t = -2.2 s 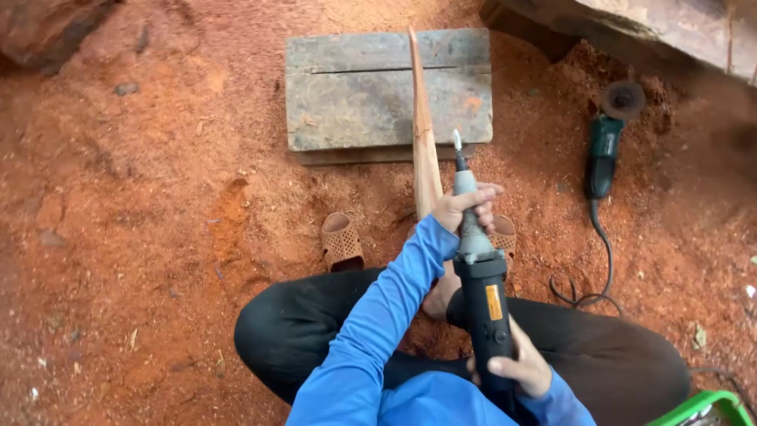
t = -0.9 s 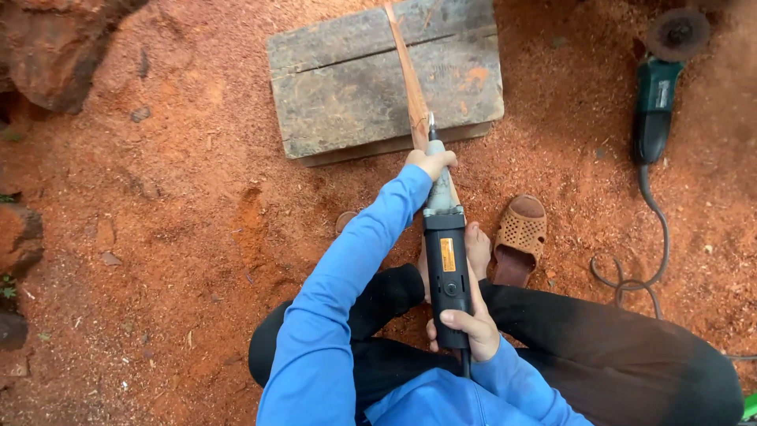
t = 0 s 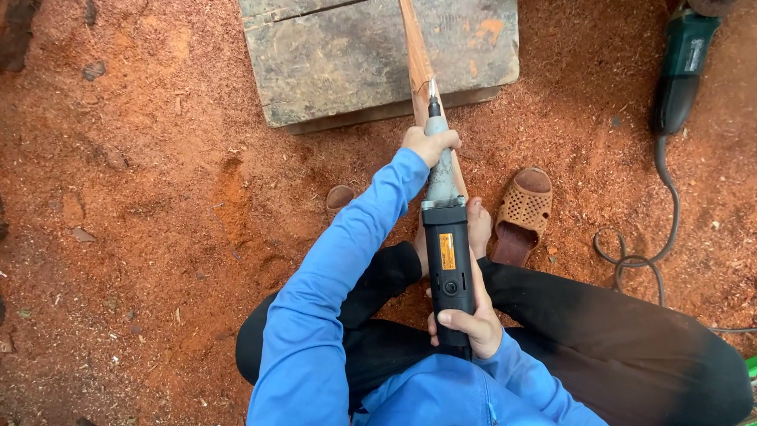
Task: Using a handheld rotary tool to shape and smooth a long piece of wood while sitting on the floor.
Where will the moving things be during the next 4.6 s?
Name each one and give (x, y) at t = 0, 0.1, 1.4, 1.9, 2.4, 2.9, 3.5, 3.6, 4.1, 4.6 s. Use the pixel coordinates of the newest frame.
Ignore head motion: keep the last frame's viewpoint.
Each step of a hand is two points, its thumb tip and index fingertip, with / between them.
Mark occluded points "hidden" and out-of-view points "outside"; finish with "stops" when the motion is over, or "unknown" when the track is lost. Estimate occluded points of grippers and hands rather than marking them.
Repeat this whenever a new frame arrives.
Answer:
black and grey rotary tool: (445, 218) (443, 218) (444, 221) (444, 220) (441, 220) (444, 217) (449, 198) (451, 198) (452, 206) (451, 208)
left hand: (454, 142)/(448, 146) (453, 142)/(447, 145) (449, 143)/(446, 146) (447, 140)/(447, 144) (451, 141)/(444, 144) (450, 136)/(462, 128) (452, 121)/(441, 124) (452, 121)/(442, 124) (452, 128)/(443, 132) (450, 131)/(447, 137)
right hand: (445, 319)/(464, 243) (446, 321)/(465, 242) (447, 324)/(470, 241) (449, 322)/(469, 238) (441, 319)/(472, 237) (463, 327)/(468, 238) (475, 305)/(478, 229) (474, 306)/(478, 230) (474, 316)/(476, 234) (472, 317)/(479, 230)

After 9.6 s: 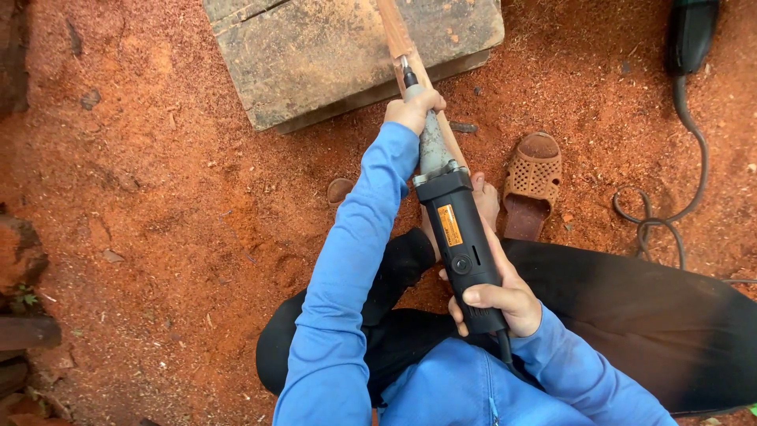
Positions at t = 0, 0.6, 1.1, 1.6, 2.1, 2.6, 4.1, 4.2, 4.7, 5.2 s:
right hand: (468, 298)/(477, 208) (461, 299)/(475, 211) (459, 298)/(475, 211) (458, 298)/(473, 212) (457, 294)/(475, 211) (456, 295)/(476, 211) (448, 294)/(472, 213) (447, 294)/(472, 214) (452, 289)/(476, 209) (453, 291)/(474, 208)

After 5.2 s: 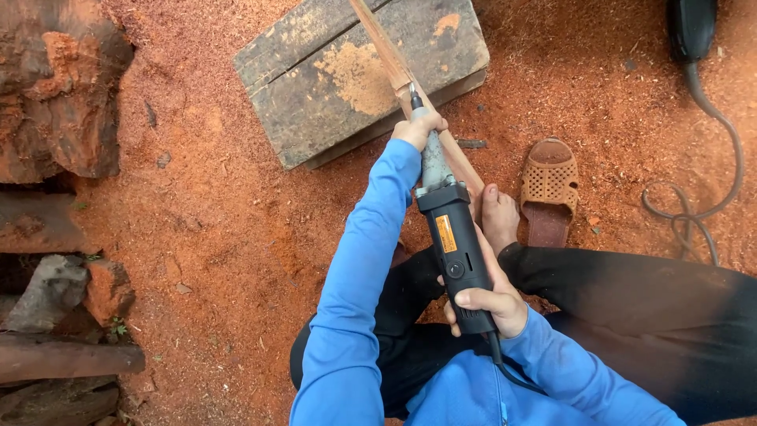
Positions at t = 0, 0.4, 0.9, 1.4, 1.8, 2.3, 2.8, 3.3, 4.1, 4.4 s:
black and grey rotary tool: (444, 199) (473, 209) (549, 208) (547, 202) (548, 207) (460, 226) (455, 205) (463, 205) (456, 213) (452, 216)
long tapered piece of wood: (405, 86) (405, 86) (398, 89) (394, 90) (403, 110) stops
left hand: (450, 121)/(434, 128) (471, 108)/(471, 122) outside outside/(330, 7) outside (431, 146)/(443, 153) (424, 122)/(435, 121) (437, 131)/(423, 108) (431, 139)/(439, 135) (428, 141)/(436, 144)
right hand: (458, 297)/(474, 217) (496, 312)/(480, 260) (542, 325)/(511, 282) (539, 314)/(514, 273) (546, 321)/(517, 280) (500, 324)/(478, 280) (493, 294)/(468, 266) (503, 295)/(474, 285) (492, 306)/(460, 276) (493, 306)/(459, 281)

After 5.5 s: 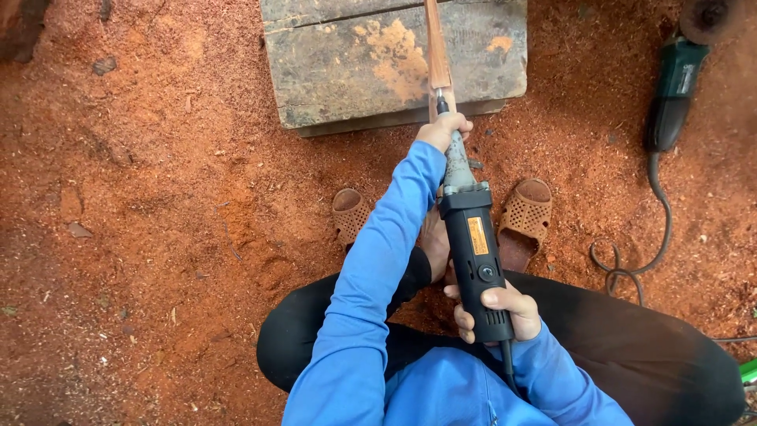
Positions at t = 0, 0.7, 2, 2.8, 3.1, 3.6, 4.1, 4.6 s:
black and grey rotary tool: (466, 204) (466, 202) (463, 202) (473, 199) (535, 227) (578, 232) (574, 234) (591, 234)
long tapered piece of wood: (441, 88) (441, 88) (441, 88) (441, 88) (441, 88) (432, 89) (417, 88) (420, 99)
left hand: (462, 123)/(466, 130) (467, 121)/(469, 131) (470, 125)/(471, 133) (488, 120)/(452, 71) (440, 33)/(437, 60) outside outside outside
right hand: (491, 298)/(458, 275) (489, 300)/(463, 260) (478, 296)/(447, 271) (479, 297)/(454, 260) (517, 330)/(485, 295) (548, 335)/(516, 294) (544, 336)/(512, 296) (556, 333)/(544, 273)

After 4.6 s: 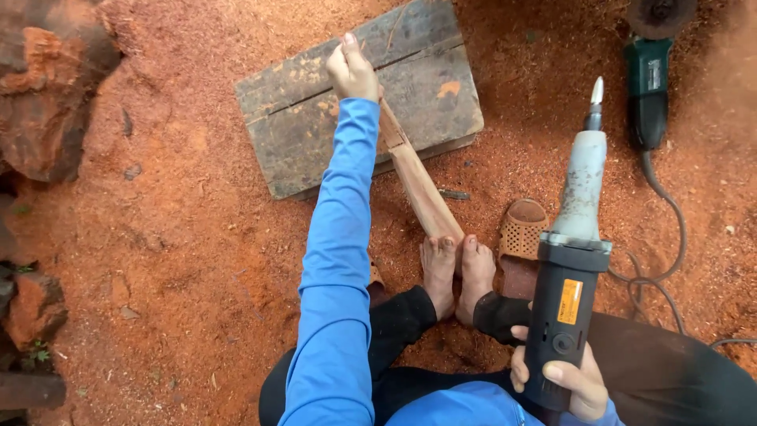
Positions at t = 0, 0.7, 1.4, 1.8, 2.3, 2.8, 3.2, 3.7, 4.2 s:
black and grey rotary tool: (574, 258) (573, 258) (573, 267) (568, 266) (460, 284) (431, 257) stops
left hand: (343, 38)/(365, 59) (365, 45)/(354, 68) (357, 61)/(359, 69) (344, 63)/(346, 77) (413, 226)/(463, 225) (407, 185)/(415, 180) (416, 182)/(419, 177) (418, 179)/(421, 176) (419, 177)/(421, 175)
right hand: (552, 370)/(537, 304) (552, 368)/(537, 302) (551, 374)/(537, 308) (544, 376)/(516, 332) (498, 387)/(479, 336) (467, 348)/(450, 317) (461, 351)/(448, 330) stops

